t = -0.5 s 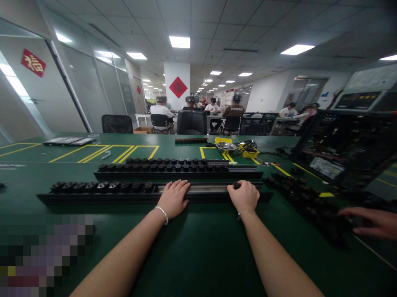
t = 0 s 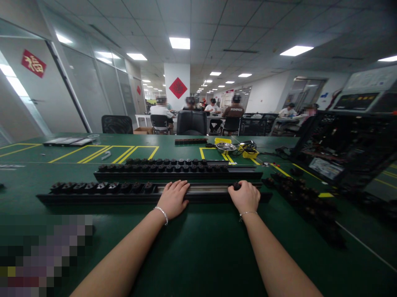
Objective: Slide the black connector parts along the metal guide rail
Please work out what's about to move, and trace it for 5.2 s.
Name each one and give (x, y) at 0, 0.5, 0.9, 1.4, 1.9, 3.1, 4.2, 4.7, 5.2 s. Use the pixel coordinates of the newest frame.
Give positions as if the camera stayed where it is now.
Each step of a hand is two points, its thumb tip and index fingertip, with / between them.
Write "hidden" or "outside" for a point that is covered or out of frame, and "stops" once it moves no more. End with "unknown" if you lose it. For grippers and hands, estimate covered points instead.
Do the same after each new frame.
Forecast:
black connector block: (238, 186) (240, 186) (240, 187) (243, 187) (247, 187) (254, 187) (262, 187) (266, 187) (270, 187)
right hand: (233, 187)/(238, 185) (235, 187)/(240, 186) (236, 187)/(240, 186) (238, 187)/(242, 186) (242, 187)/(246, 186) (249, 187)/(253, 186) (257, 187)/(261, 185) (261, 186)/(265, 185) (264, 186)/(268, 185)

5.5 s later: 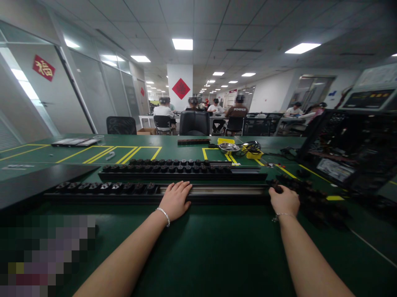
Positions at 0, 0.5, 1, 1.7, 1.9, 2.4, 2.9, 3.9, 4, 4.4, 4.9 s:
black connector block: (279, 189) (290, 193) (298, 206) hidden hidden hidden hidden hidden hidden hidden hidden
black connector block: (152, 189) (152, 189) (152, 189) hidden hidden hidden hidden (165, 186) (166, 186) (168, 187) (169, 187)
left hand: (189, 202)/(193, 186) (189, 202)/(192, 186) (190, 201)/(192, 187) (159, 185)/(152, 183) (157, 187)/(153, 184) (158, 186)/(155, 184) (163, 187)/(158, 183) (168, 192)/(165, 185) (168, 192)/(165, 185) (170, 192)/(168, 185) (171, 193)/(165, 189)
right hand: (271, 188)/(276, 187) (281, 191)/(287, 191) (288, 208)/(293, 207) (250, 194)/(247, 185) (229, 194)/(226, 187) (228, 194)/(226, 195) stops

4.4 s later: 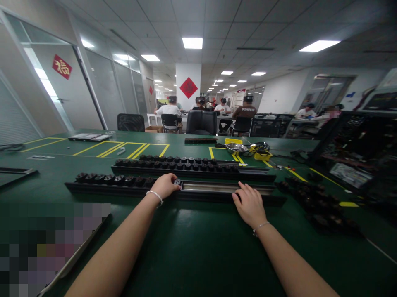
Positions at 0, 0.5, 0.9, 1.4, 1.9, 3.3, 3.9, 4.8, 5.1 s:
black connector block: (177, 182) (178, 183) (181, 183) (183, 183) (187, 184) (193, 185) (195, 184) (200, 185) (201, 185)
left hand: (179, 187)/(177, 181) (179, 188)/(174, 184) (180, 189)/(176, 186) (181, 187)/(179, 186) (184, 188)/(183, 186) (189, 188)/(190, 185) (190, 189)/(192, 185) (195, 190)/(196, 185) (196, 191)/(198, 185)

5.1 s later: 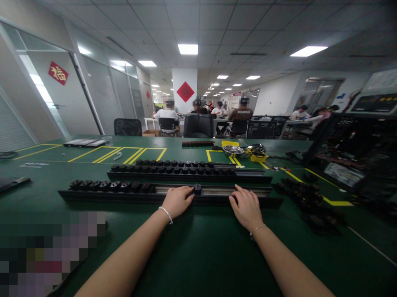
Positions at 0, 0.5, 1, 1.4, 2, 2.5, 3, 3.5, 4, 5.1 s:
black connector block: (198, 189) (200, 188) (203, 189) (204, 189) (206, 189) (207, 189) (209, 188) (211, 189) (212, 189) (219, 189)
left hand: (193, 195)/(194, 189) (194, 198)/(197, 189) (195, 202)/(199, 190) stops
right hand: (231, 197)/(231, 197) (219, 198)/(218, 193) (204, 193)/(205, 186) (204, 192)/(206, 186) (204, 191)/(206, 186) (206, 191)/(208, 187) (208, 191)/(210, 187) (210, 191)/(212, 187) (211, 190)/(213, 187) (218, 191)/(219, 188)

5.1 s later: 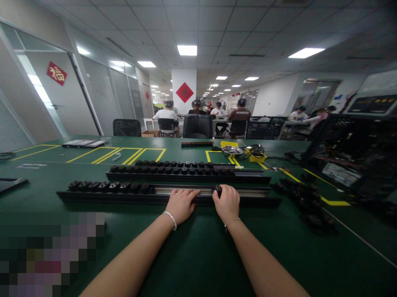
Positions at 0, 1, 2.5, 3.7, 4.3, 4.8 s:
black connector block: (218, 190) (224, 190) (231, 190) (237, 191) (240, 191) (243, 190)
right hand: (217, 191)/(218, 188) (222, 191)/(225, 188) (228, 191)/(231, 191) (234, 191)/(237, 190) (237, 191)/(240, 190) (240, 191)/(243, 190)

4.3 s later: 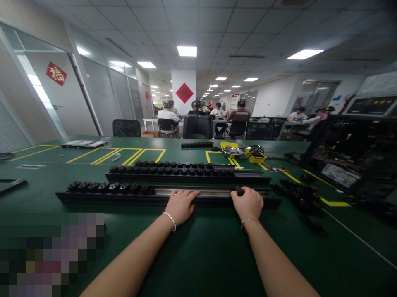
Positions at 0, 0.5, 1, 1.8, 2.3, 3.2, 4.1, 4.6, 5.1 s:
black connector block: (240, 191) (243, 191) (245, 191) (250, 192) (252, 192) (257, 192) (262, 192) (265, 193) (268, 193)
right hand: (237, 192)/(240, 191) (239, 192)/(243, 191) (242, 192)/(245, 191) (245, 192)/(249, 191) (248, 192)/(253, 191) (254, 192)/(258, 191) (258, 192)/(261, 191) (260, 192)/(264, 191) (263, 193)/(267, 191)

